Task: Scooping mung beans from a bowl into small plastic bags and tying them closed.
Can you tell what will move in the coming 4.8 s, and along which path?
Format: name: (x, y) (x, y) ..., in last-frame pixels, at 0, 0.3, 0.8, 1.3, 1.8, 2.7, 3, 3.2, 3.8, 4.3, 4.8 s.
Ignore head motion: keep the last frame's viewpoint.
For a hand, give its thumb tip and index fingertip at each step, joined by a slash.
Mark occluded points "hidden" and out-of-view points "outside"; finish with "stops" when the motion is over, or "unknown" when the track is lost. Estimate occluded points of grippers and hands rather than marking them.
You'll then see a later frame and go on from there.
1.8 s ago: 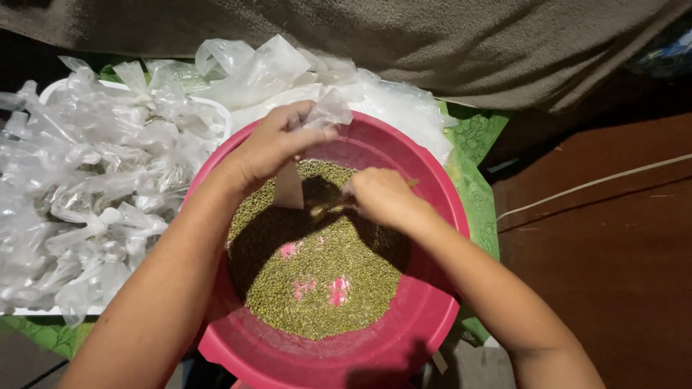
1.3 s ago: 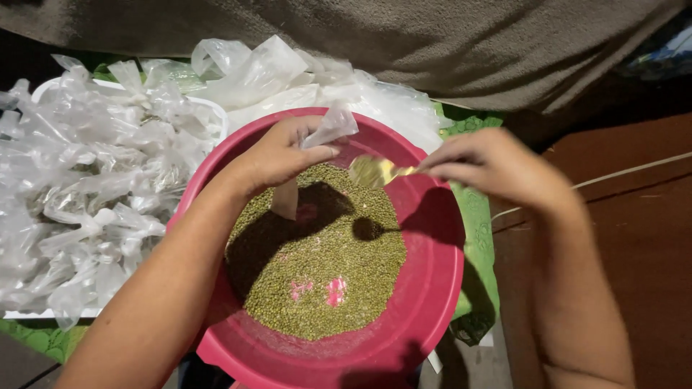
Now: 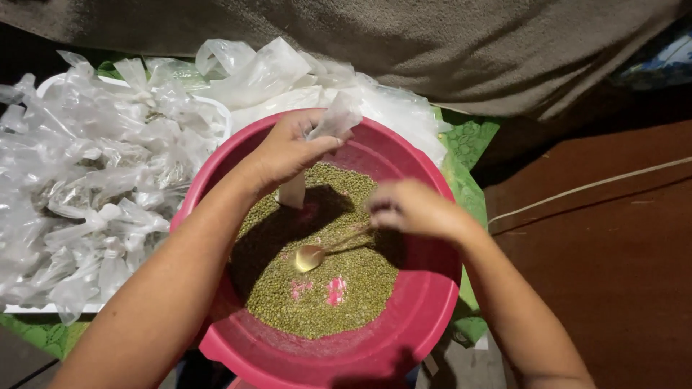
gold metal spoon: (337, 243) (308, 244) stops
small clear plastic bag: (314, 146) (319, 149) (373, 119) (364, 111) (352, 173) (325, 157) (338, 160) (362, 149) (359, 160) (312, 143) (335, 161)
left hand: (346, 142)/(346, 137) (342, 157)/(353, 139) (351, 182)/(358, 142) (349, 175)/(348, 145) (356, 182)/(366, 145) (346, 141)/(339, 156) (350, 166)/(346, 183) (360, 155)/(356, 173) (368, 175)/(357, 182) (314, 100)/(302, 99) (349, 165)/(338, 167)
right hand: (370, 224)/(364, 213) (349, 140)/(351, 131) (411, 69)/(412, 68) (403, 85)/(395, 82) (365, 144)/(361, 142) (466, 62)/(437, 60) (352, 123)/(329, 127) (432, 111)/(408, 118) (394, 119)/(374, 140) (328, 177)/(327, 171) (362, 139)/(359, 135)

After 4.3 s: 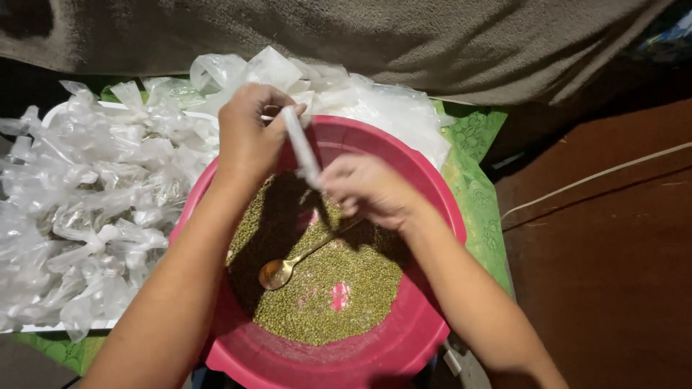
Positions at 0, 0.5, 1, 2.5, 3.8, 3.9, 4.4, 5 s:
small clear plastic bag: (303, 149) (329, 165) (331, 142) (339, 139) hidden hidden hidden hidden
small clear plastic bag: hidden hidden hidden (263, 81) (268, 74) (264, 72) (329, 52) (342, 159)
left hand: (303, 106)/(291, 106) (342, 169)/(330, 172) (335, 149)/(340, 144) (345, 149)/(341, 154) (258, 89)/(235, 53) (254, 96)/(239, 78) (314, 78)/(306, 63) (304, 108)/(317, 164)
right hand: (321, 182)/(320, 176) (356, 141)/(354, 137) (386, 128)/(390, 112) (352, 158)/(348, 152) (373, 262)/(365, 239) (372, 261)/(365, 239) (384, 229)/(376, 196) (358, 184)/(364, 166)

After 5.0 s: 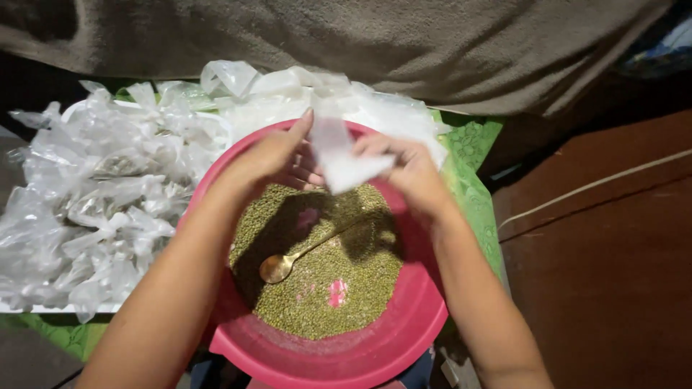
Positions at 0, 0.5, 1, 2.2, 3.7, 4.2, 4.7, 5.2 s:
gold metal spoon: (309, 247) (309, 247) (310, 238) (405, 131) (370, 145) (389, 118) (363, 227) (390, 144)
small clear plastic bag: (342, 157) (281, 180) (277, 201) (300, 203) (280, 209) (279, 206) (274, 203) (281, 209)
left hand: (307, 107)/(318, 162) (301, 130)/(291, 118) (305, 183)/(310, 150) (322, 192)/(344, 150) (331, 197)/(341, 174) (327, 190)/(334, 168) (320, 183)/(326, 166) (316, 188)/(340, 163)
right hand: (355, 177)/(362, 160) (345, 232)/(340, 225) (340, 241)/(338, 236) (434, 137)/(425, 133) (394, 151)/(390, 150) (425, 115)/(426, 131) (381, 231)/(388, 221) (420, 160)/(415, 152)

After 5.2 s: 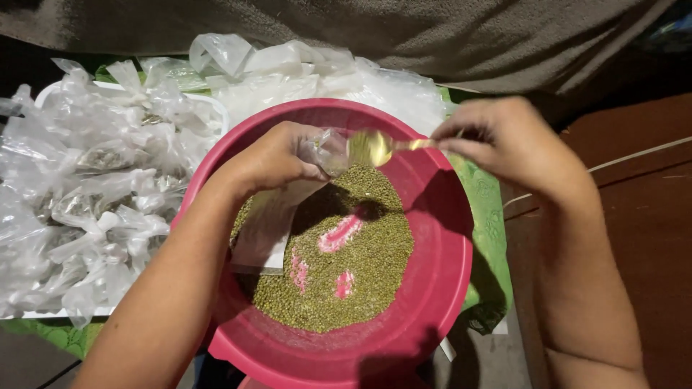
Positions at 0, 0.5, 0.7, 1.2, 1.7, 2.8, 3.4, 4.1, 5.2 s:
gold metal spoon: (415, 145) (390, 179) (323, 257) stops
small clear plastic bag: (283, 202) (289, 191) (294, 190) (326, 153) (333, 136) (367, 135) (322, 164) (317, 120) (321, 132)
left hand: (322, 180)/(347, 153) (317, 164)/(341, 131) (330, 171)/(349, 140) (344, 181)/(356, 140) (354, 139)/(346, 156) (356, 153)/(342, 167) (332, 161)/(336, 145) (325, 106)/(326, 107) (333, 122)/(331, 112)
right hand: (437, 152)/(431, 143) (434, 182)/(419, 177) (371, 201)/(364, 181) (362, 117)/(366, 118) (361, 90)/(362, 96) (448, 76)/(425, 105) (315, 160)/(312, 149) (310, 148)/(316, 152) (353, 125)/(350, 145)

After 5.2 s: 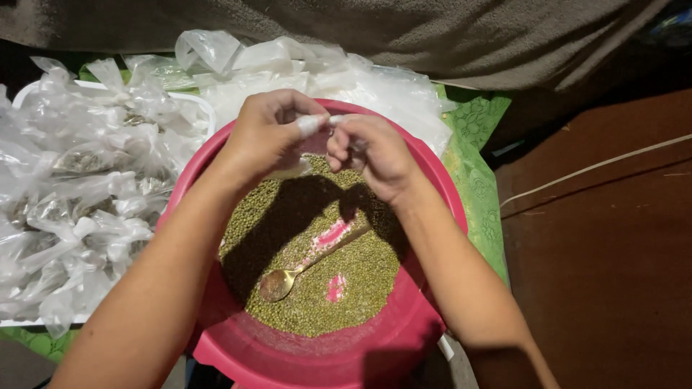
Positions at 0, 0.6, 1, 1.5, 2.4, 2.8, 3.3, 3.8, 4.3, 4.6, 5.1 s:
gold metal spoon: (311, 259) (311, 259) (311, 259) (311, 259) (311, 259) (311, 259) (311, 259) (303, 264) (323, 202) (337, 223) (440, 140)
small clear plastic bag: (310, 132) (316, 122) (331, 123) (271, 128) hidden hidden hidden hidden hidden hidden hidden
small clear plastic bag: hidden hidden hidden hidden (427, 113) (366, 122) (364, 162) (254, 52) (285, 175) (295, 179) (319, 185)
left hand: (322, 121)/(321, 111) (317, 114)/(317, 112) (346, 127)/(344, 142) (293, 106)/(296, 98) (166, 91)/(129, 53) (338, 73)/(359, 106) (337, 169)/(370, 128) (266, 68)/(267, 66) (294, 158)/(298, 140) (311, 162)/(316, 136) (325, 177)/(339, 153)
right hand: (344, 124)/(342, 145) (316, 138)/(318, 130) (338, 128)/(333, 125) (335, 135)/(336, 115) (436, 99)/(438, 99) (386, 111)/(394, 101) (362, 149)/(358, 111) (306, 264)/(318, 259) (322, 218)/(321, 213) (347, 224)/(343, 222) (466, 147)/(451, 140)

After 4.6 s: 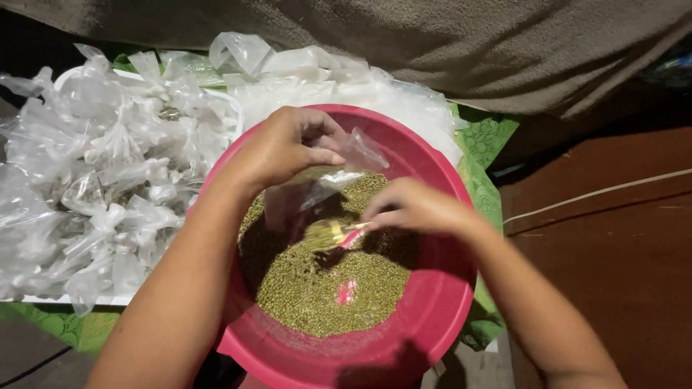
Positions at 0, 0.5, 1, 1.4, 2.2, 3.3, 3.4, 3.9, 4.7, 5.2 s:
gold metal spoon: (359, 227) (470, 155) (447, 154) (421, 148) (350, 253) (385, 175) (371, 189) (345, 237) stops
small clear plastic bag: (324, 182) (349, 189) (344, 198) (333, 198) (318, 172) (323, 182) (325, 184) (328, 178) (355, 139) (374, 118)
left hand: (342, 166)/(347, 142) (355, 181)/(369, 160) (364, 182)/(373, 169) (363, 175)/(370, 155) (352, 141)/(349, 105) (347, 149)/(351, 86) (350, 149)/(355, 90) (363, 147)/(361, 84) (378, 134)/(371, 157) (349, 142)/(356, 161)
right hand: (368, 229)/(363, 227) (491, 164)/(477, 157) (458, 159)/(448, 154) (450, 151)/(460, 158) (357, 248)/(361, 258) (400, 187)/(392, 177) (386, 197)/(379, 181) (383, 117)/(384, 118) (408, 77)/(409, 77) (479, 64)/(464, 56)

